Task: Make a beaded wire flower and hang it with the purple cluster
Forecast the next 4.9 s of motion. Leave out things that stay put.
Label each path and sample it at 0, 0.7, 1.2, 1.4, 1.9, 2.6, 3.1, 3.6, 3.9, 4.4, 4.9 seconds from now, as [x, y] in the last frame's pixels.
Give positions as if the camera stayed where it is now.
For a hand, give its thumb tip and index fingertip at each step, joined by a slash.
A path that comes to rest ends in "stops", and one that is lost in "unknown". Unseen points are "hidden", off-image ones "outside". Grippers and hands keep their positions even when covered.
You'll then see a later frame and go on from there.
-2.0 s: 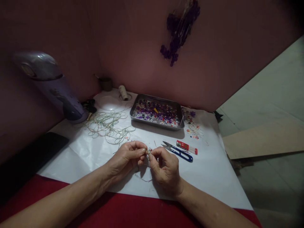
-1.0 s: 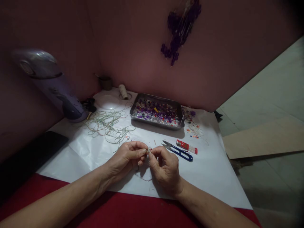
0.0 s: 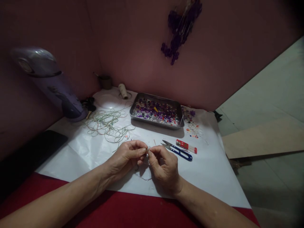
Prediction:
left hand: [149, 150]/[147, 149] [148, 150]/[147, 149] [148, 150]/[147, 149] [148, 150]/[147, 149] [147, 149]/[146, 149] [147, 147]/[146, 146] [145, 159]/[146, 163] [145, 147]/[138, 148] [146, 147]/[140, 150] [150, 150]/[142, 153] [148, 149]/[147, 147]
right hand: [149, 154]/[148, 155] [149, 155]/[148, 154] [149, 154]/[147, 154] [149, 154]/[147, 154] [147, 156]/[146, 151] [160, 147]/[155, 146] [161, 148]/[155, 147] [155, 150]/[150, 148] [149, 155]/[145, 154] [150, 153]/[149, 155] [151, 151]/[147, 151]

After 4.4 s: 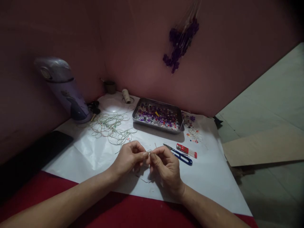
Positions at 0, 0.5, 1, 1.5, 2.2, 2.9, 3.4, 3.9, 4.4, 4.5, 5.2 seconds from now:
left hand: [152, 152]/[144, 155] [150, 151]/[149, 150] [150, 150]/[147, 154] [147, 146]/[145, 143] [149, 151]/[148, 150] [149, 152]/[148, 152] stops

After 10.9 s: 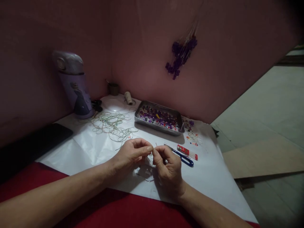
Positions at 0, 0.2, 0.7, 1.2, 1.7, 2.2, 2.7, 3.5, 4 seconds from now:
left hand: [155, 147]/[151, 150] [156, 146]/[150, 151] [155, 145]/[148, 152] [150, 152]/[149, 149] [150, 155]/[151, 150] [151, 154]/[150, 151] [150, 156]/[150, 151] [151, 155]/[151, 149] [152, 155]/[150, 155]

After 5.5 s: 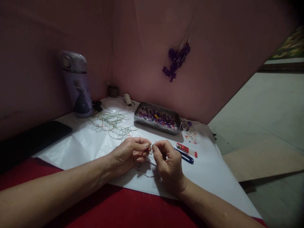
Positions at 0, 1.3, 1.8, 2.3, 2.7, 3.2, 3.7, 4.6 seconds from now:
blue thread snips: [184, 156] [184, 156] [184, 156] [184, 156] [184, 156] [184, 156] [184, 156] [171, 142]
left hand: [152, 149]/[151, 147] [150, 147]/[150, 142] [151, 147]/[152, 143] [152, 145]/[152, 144] [156, 142]/[153, 145] [159, 145]/[154, 148] [159, 144]/[152, 149] [156, 144]/[150, 146]
right hand: [154, 147]/[153, 151] [153, 149]/[153, 154] [155, 146]/[154, 150] [155, 145]/[155, 149] [153, 143]/[153, 145] [158, 140]/[156, 144] [171, 124]/[170, 128] [170, 145]/[165, 145]

